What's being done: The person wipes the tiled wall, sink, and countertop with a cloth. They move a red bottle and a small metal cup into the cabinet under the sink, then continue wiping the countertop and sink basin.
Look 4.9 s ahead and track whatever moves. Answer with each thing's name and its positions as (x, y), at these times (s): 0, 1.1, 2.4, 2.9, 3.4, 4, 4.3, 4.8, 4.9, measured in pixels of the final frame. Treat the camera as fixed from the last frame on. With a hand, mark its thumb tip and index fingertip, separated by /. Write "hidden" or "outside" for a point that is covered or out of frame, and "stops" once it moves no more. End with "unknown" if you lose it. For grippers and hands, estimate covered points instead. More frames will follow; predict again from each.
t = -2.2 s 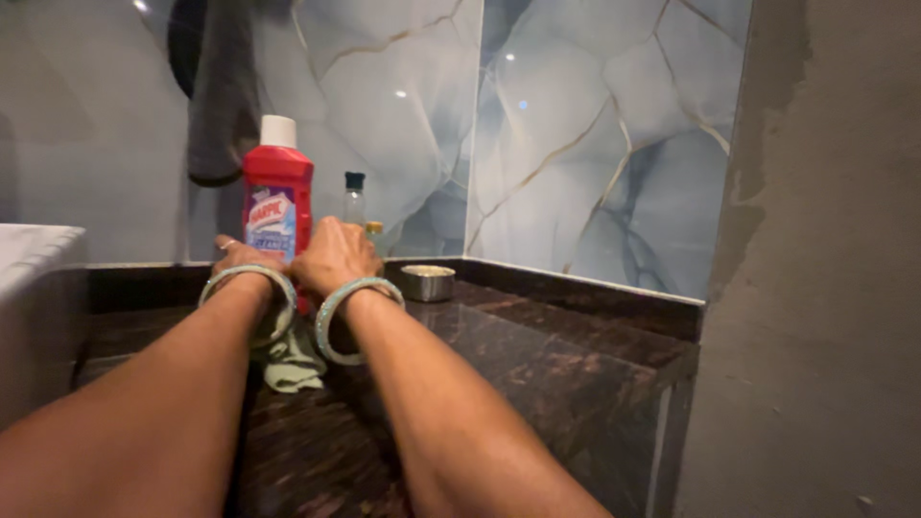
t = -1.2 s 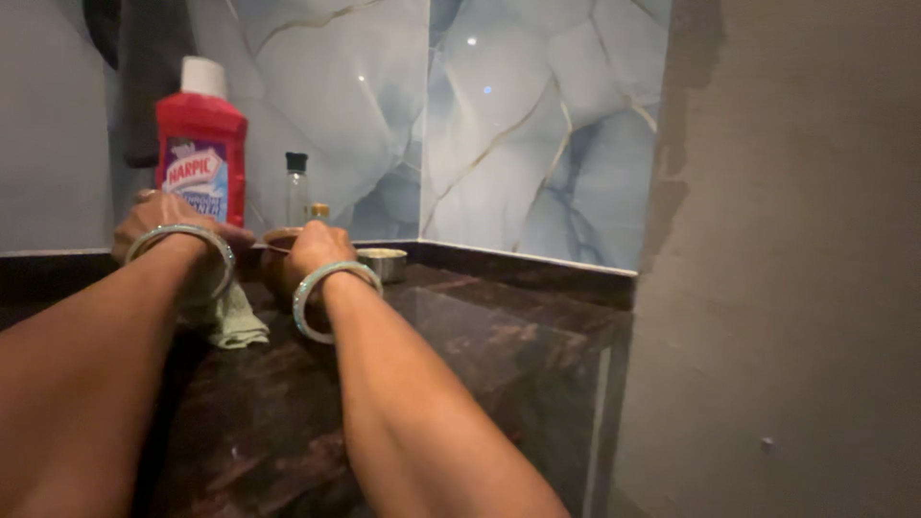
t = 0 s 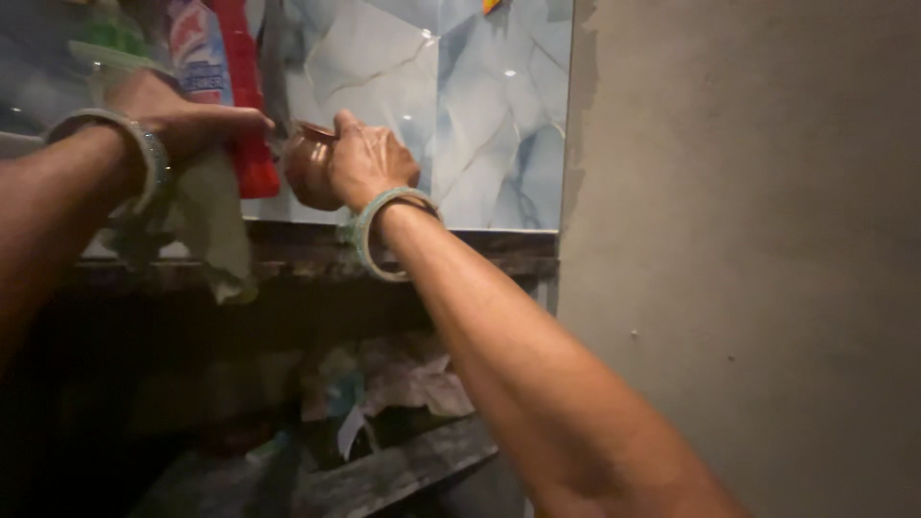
small round copper pot: (315, 167) outside hidden hidden hidden hidden hidden hidden hidden
right hand: (344, 139)/(341, 138) outside unknown

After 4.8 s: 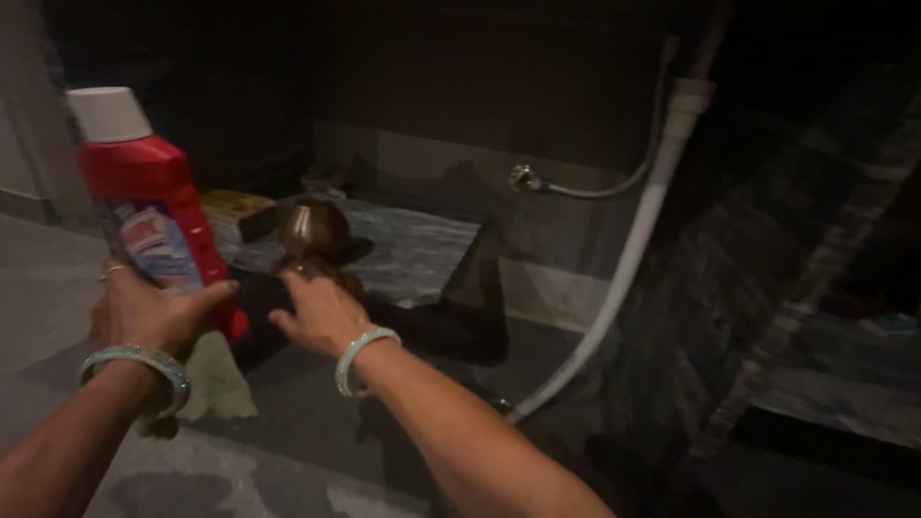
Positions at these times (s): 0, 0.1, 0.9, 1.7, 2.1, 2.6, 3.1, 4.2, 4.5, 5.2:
red Harpic cleaner bottle: (155, 223) (148, 222) (190, 224) (187, 223) (252, 206) (312, 197) (332, 189) (315, 198) stops
small round copper pot: (314, 235) (314, 235) (309, 220) (265, 227) stops
light green cloth: (209, 383) (208, 379) (214, 384) (219, 384) (275, 347) (247, 379) (261, 387) (293, 362) (303, 318) (491, 251)
left hand: (230, 292)/(148, 277) (225, 291)/(145, 276) (250, 295)/(179, 263) (271, 291)/(244, 261) (327, 258)/(293, 239) (302, 301)/(284, 273) (322, 313)/(292, 273) (309, 279)/(298, 265) (288, 233)/(290, 235) (462, 173)/(486, 191)
right hand: (274, 318)/(284, 275) (272, 319)/(279, 268) (267, 262)/(287, 239) (279, 333)/(254, 276) (315, 301)/(331, 270) (343, 274)/(359, 241) (339, 269)/(358, 234) (373, 275)/(386, 265) (305, 263)/(323, 274) (492, 209)/(501, 212)

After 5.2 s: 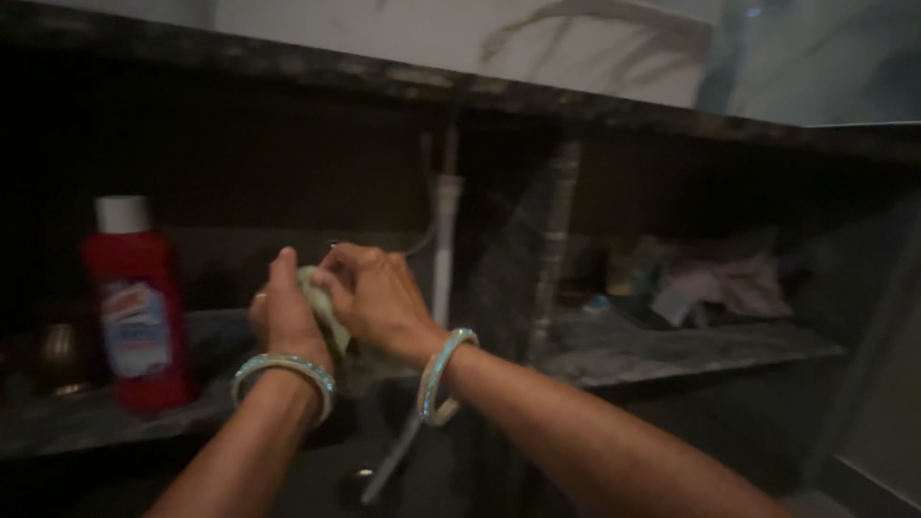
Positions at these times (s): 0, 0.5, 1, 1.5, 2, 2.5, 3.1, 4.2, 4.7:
light green cloth: (325, 314) (530, 243) (713, 159) (761, 43) (675, 148) (670, 138) (640, 208) (661, 232) (631, 238)
left hand: (284, 252)/(308, 264) (528, 204)/(531, 218) (741, 123)/(700, 126) (801, 17)/(774, 7) (693, 104)/(664, 91) (687, 130)/(661, 121) (674, 194)/(646, 193) (667, 190)/(640, 198) (635, 200)/(609, 206)
right hand: (320, 278)/(328, 279) (544, 196)/(550, 208) (763, 87)/(757, 114) (750, 70)/(754, 72) (722, 104)/(726, 117) (723, 94)/(720, 104) (681, 184)/(674, 192) (663, 188)/(677, 206) (642, 195)/(647, 212)

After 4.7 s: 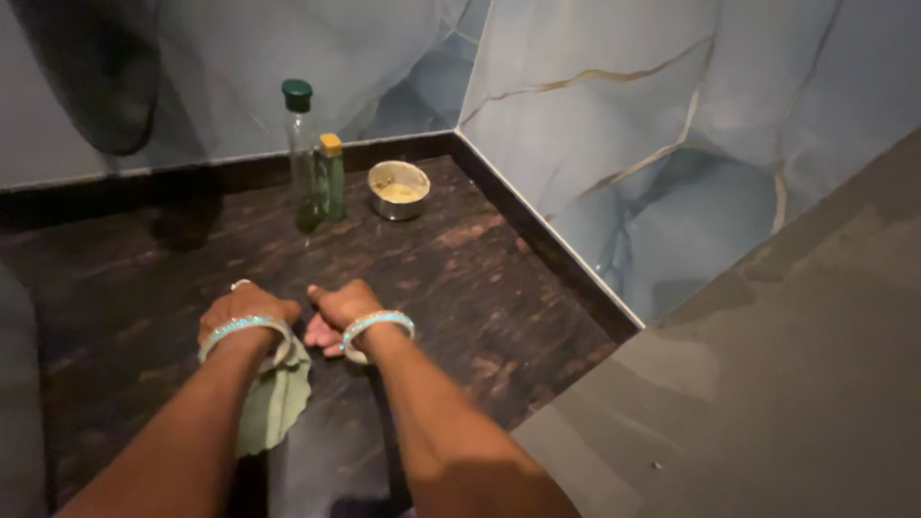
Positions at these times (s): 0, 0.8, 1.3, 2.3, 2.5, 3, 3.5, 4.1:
light green cloth: (273, 396) (276, 386) (281, 385) (256, 511) outside outside outside outside
small steel cup with yellow contents: (399, 190) (404, 209) (403, 212) (274, 397) (242, 469) outside outside hidden
left hand: (291, 306)/(256, 306) (318, 315)/(289, 259) (328, 316)/(290, 261) (253, 402)/(225, 394) (226, 470)/(199, 449) outside outside outside
right hand: (311, 286)/(312, 328) (380, 239)/(403, 197) (395, 237)/(399, 233) (310, 422)/(303, 403) (297, 484)/(276, 436) outside outside outside

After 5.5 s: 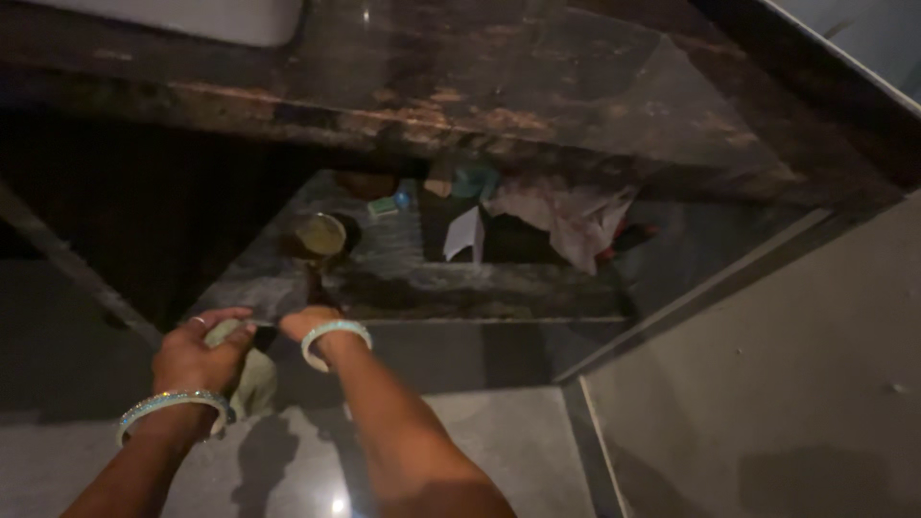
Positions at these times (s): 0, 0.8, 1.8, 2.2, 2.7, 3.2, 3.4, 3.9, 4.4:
light green cloth: (250, 374) (305, 344) (471, 170) (534, 162) (524, 107) (522, 57) (528, 58) (596, 103) (617, 63)
left hand: (250, 328)/(245, 314) (292, 288)/(288, 283) (470, 74)/(436, 106) (490, 90)/(470, 87) (483, 124)/(463, 81) (463, 151)/(441, 75) (470, 151)/(447, 63) (527, 103)/(539, 75) (594, 107)/(609, 46)
right hand: (290, 322)/(305, 321) (321, 321)/(321, 332) (535, 117)/(539, 128) (584, 83)/(578, 57) (504, 101)/(510, 70) (497, 53)/(499, 24) (504, 54)/(504, 20) (576, 99)/(587, 72) (602, 64)/(604, 40)

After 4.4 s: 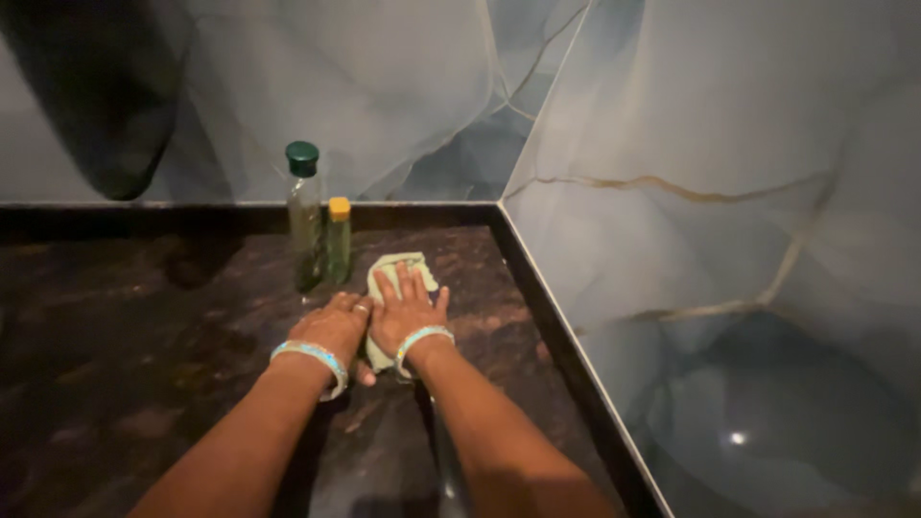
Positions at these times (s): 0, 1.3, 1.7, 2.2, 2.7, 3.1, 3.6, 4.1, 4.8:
light green cloth: (399, 295) (476, 308) (510, 413) (447, 453) (350, 515) (317, 360) (262, 492) (308, 432) (389, 442)
left hand: (359, 381)/(369, 298) (424, 313)/(442, 276) (358, 473)/(407, 352) outside/(311, 444) (299, 457)/(318, 453) (229, 296)/(234, 298) (205, 444)/(192, 421) (278, 461)/(268, 402) (345, 370)/(342, 361)
right hand: (376, 307)/(381, 271) (453, 302)/(495, 281) (467, 399)/(525, 375) outside (360, 473)/(339, 466) (388, 417)/(395, 384) (349, 427)/(354, 399) (361, 324)/(365, 321) (435, 406)/(461, 389)

